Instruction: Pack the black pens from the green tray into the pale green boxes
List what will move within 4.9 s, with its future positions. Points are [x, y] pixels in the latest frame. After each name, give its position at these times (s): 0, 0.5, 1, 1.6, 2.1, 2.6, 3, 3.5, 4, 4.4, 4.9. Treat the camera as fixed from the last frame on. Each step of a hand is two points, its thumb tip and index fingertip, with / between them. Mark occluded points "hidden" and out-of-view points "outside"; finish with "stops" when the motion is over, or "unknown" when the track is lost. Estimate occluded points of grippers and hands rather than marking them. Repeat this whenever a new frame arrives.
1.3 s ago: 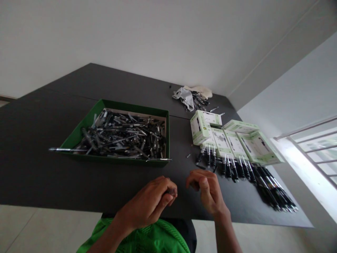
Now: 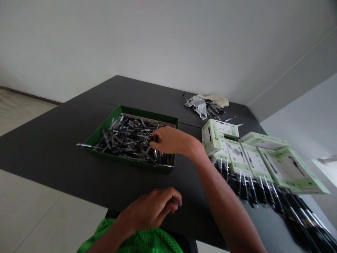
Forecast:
clear pen barrel with black grip: [176, 202] [176, 201] [173, 199] [172, 199] [176, 213] [176, 211] [177, 214] [178, 214] [178, 216] [179, 216] [179, 218]
black pen part: [153, 143] [160, 128] hidden hidden hidden hidden hidden hidden hidden hidden hidden
left hand: [175, 203]/[178, 208] [172, 203]/[178, 208] [174, 200]/[175, 207] [170, 202]/[183, 200] [169, 206]/[188, 203] [173, 218]/[189, 203] [176, 216]/[190, 208] [177, 218]/[190, 212] [180, 224]/[190, 215] [180, 221]/[189, 222] [179, 225]/[186, 225]
right hand: [152, 143]/[155, 146] [165, 130]/[155, 127] [169, 117]/[157, 114] [250, 73]/[237, 85] [219, 92]/[208, 100] [199, 102]/[192, 106] [200, 102]/[192, 106] [204, 102]/[191, 107] [193, 108]/[181, 113] [154, 130]/[147, 133] [150, 130]/[145, 128]

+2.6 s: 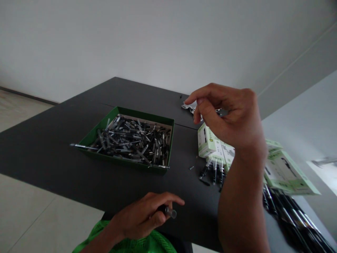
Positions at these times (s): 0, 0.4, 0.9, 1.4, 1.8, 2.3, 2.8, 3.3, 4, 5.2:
clear pen barrel with black grip: [169, 212] [169, 215] [171, 215] [171, 217] [172, 217] [172, 219] [140, 212] [123, 127] [137, 131] [146, 133]
left hand: [165, 218]/[182, 204] [168, 217]/[183, 209] [169, 219]/[184, 213] [171, 225]/[184, 216] [171, 221]/[182, 223] [171, 225]/[179, 226] [141, 218]/[155, 216] [123, 122]/[131, 128] [136, 131]/[141, 138] [146, 138]/[149, 143]
right hand: [190, 104]/[184, 108] [191, 104]/[184, 107] [195, 104]/[183, 108] [185, 110]/[174, 114] [150, 131]/[143, 134] [146, 131]/[141, 129] [146, 133]/[143, 132] [145, 140]/[151, 139] [147, 137]/[152, 139] [150, 128]/[152, 128]

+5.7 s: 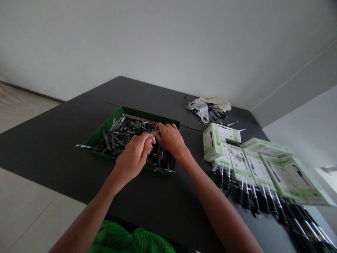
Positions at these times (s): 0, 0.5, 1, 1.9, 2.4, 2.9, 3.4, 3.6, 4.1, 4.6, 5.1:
clear pen barrel with black grip: [151, 135] [138, 121] [140, 127] [141, 127] [140, 126] [140, 127] [138, 126] [138, 127] [142, 136] [141, 140] [140, 140]
slim black and clear pen: hidden hidden hidden hidden hidden [156, 131] [155, 125] [166, 118] hidden hidden hidden
left hand: [151, 139]/[153, 146] [144, 124]/[146, 129] [146, 127]/[145, 131] [146, 127]/[144, 130] [146, 127]/[144, 131] [146, 127]/[144, 131] [144, 126]/[143, 131] [144, 127]/[143, 132] [150, 138]/[145, 139] [148, 142]/[144, 139] [146, 142]/[143, 139]
right hand: [156, 132]/[157, 130] [155, 130]/[159, 134] [156, 136]/[155, 133] [150, 138]/[154, 140] [152, 138]/[150, 135] [157, 131]/[154, 130] [161, 117]/[160, 118] [174, 105]/[167, 105] [157, 129]/[154, 128] [158, 138]/[156, 139] [151, 140]/[147, 136]

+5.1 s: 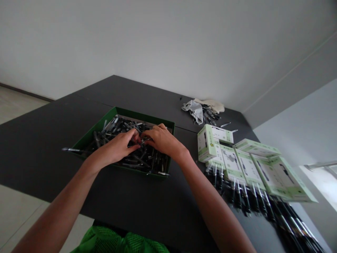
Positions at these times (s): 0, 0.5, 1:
right hand: [145, 142]/[142, 138] [153, 126]/[152, 122] [163, 122]/[158, 125]

